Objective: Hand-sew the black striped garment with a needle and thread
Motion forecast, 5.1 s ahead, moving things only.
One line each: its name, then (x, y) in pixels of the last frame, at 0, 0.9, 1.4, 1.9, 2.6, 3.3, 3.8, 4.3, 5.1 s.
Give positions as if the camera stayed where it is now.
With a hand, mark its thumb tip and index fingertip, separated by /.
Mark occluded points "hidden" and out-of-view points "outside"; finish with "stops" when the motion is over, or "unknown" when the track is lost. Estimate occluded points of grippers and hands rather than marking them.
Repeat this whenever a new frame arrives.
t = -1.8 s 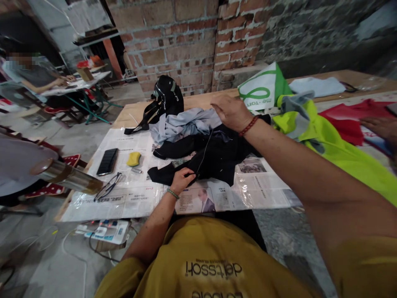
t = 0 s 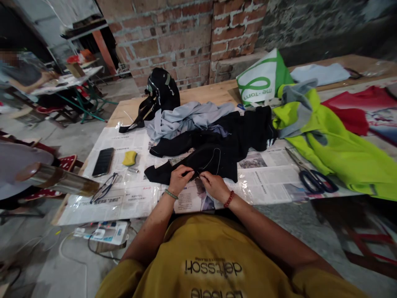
black garment with white stripes: (223, 147) (223, 146) (222, 147) (223, 146) (222, 146) (222, 146) (223, 144) (215, 158) (223, 149)
sewing needle with white thread: (198, 175) (198, 174) (198, 174) (198, 173) (197, 167) (196, 167) (202, 160) (206, 137) (235, 80)
right hand: (201, 177)/(198, 178) (200, 176)/(198, 178) (200, 176)/(198, 177) (201, 175)/(198, 173) (198, 165)/(198, 166) (198, 163)/(197, 164) (203, 154)/(205, 156) (208, 131)/(209, 133) (234, 73)/(237, 75)

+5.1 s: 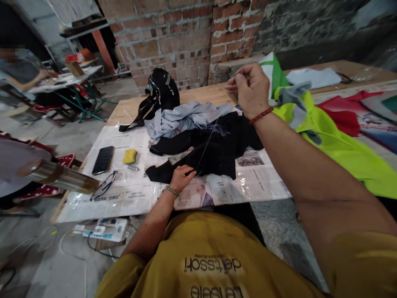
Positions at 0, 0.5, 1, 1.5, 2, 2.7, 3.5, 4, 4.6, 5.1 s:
sewing needle with white thread: (234, 80) (196, 156) (197, 161) (196, 167) (197, 167) (197, 167) (194, 166) (194, 165) (193, 166) (214, 162)
right hand: (234, 73)/(237, 76) (198, 154)/(194, 154) (200, 160)/(195, 162) (201, 165)/(196, 167) (201, 165)/(196, 167) (198, 163)/(194, 159) (194, 163)/(195, 167) (192, 162)/(196, 167) (192, 163)/(195, 170) (215, 163)/(212, 161)

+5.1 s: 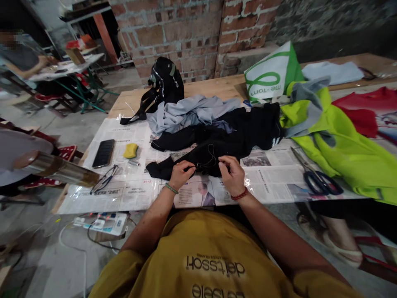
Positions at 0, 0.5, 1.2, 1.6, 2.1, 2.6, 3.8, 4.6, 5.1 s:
sewing needle with white thread: (218, 161) (198, 169) (198, 170) (199, 171) (202, 169) (201, 169) (204, 155) (223, 124) (237, 112)
right hand: (220, 163)/(216, 160) (197, 174)/(196, 169) (200, 171)/(197, 171) (201, 172)/(200, 172) (204, 169)/(205, 169) (202, 169)/(202, 169) (206, 152)/(205, 153) (226, 120)/(225, 121) (242, 109)/(238, 108)

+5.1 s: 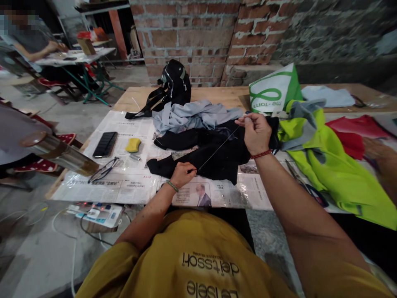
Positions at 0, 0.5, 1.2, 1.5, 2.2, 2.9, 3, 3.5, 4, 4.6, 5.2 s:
black garment with white stripes: (225, 149) (224, 149) (225, 149) (225, 149) (230, 145) (235, 141) (236, 141) (237, 141) (232, 142) (229, 145) (228, 145)
sewing needle with white thread: (243, 119) (251, 113) (255, 111) (254, 113) (212, 153) (221, 149) (221, 150) (220, 150) (220, 151) (199, 181) (247, 203)
left hand: (195, 170)/(197, 172) (195, 170)/(197, 172) (195, 170)/(197, 172) (195, 170)/(197, 172) (196, 171)/(198, 171) (162, 172)/(162, 172) (155, 172)/(156, 172) (194, 161)/(198, 160) (199, 167)/(199, 167) stops
right hand: (248, 117)/(243, 116) (255, 109)/(253, 110) (260, 109)/(258, 108) (260, 109)/(258, 109) (213, 153)/(212, 153) (222, 150)/(220, 150) (222, 150)/(220, 150) (222, 151)/(220, 150) (222, 149)/(220, 149) (203, 183)/(198, 182) (259, 205)/(249, 217)

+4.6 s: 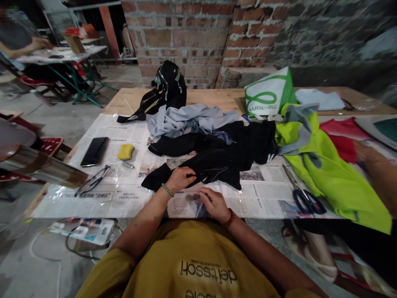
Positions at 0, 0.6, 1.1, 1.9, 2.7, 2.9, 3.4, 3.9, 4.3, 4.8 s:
sewing needle with white thread: (197, 193) (251, 225) (241, 219) (199, 182) (199, 180) (200, 179) (201, 178) (196, 174) (198, 173) (201, 178)
right hand: (201, 195)/(196, 193) (265, 229)/(253, 240) (233, 207)/(229, 213) (201, 184)/(197, 184) (201, 182)/(197, 183) (201, 181)/(197, 182) (203, 182)/(201, 178) (207, 179)/(206, 175) (208, 167)/(205, 158) (204, 180)/(201, 176)

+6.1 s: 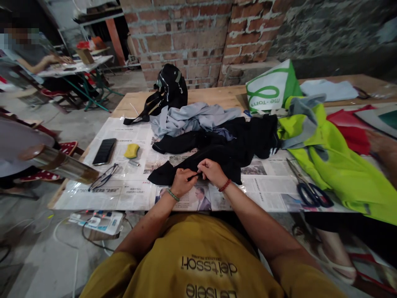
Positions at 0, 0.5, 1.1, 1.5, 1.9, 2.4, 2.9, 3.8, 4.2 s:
sewing needle with white thread: (198, 170) (197, 170) (206, 158) (211, 150) (237, 141) (255, 128) (270, 118) (284, 108) (276, 111)
right hand: (199, 166)/(199, 167) (197, 168)/(199, 169) (205, 156)/(207, 159) (212, 146)/(215, 149) (241, 133)/(242, 136) (260, 122)/(263, 124) (277, 116)/(281, 116) (292, 103)/(297, 103) (281, 107)/(284, 107)

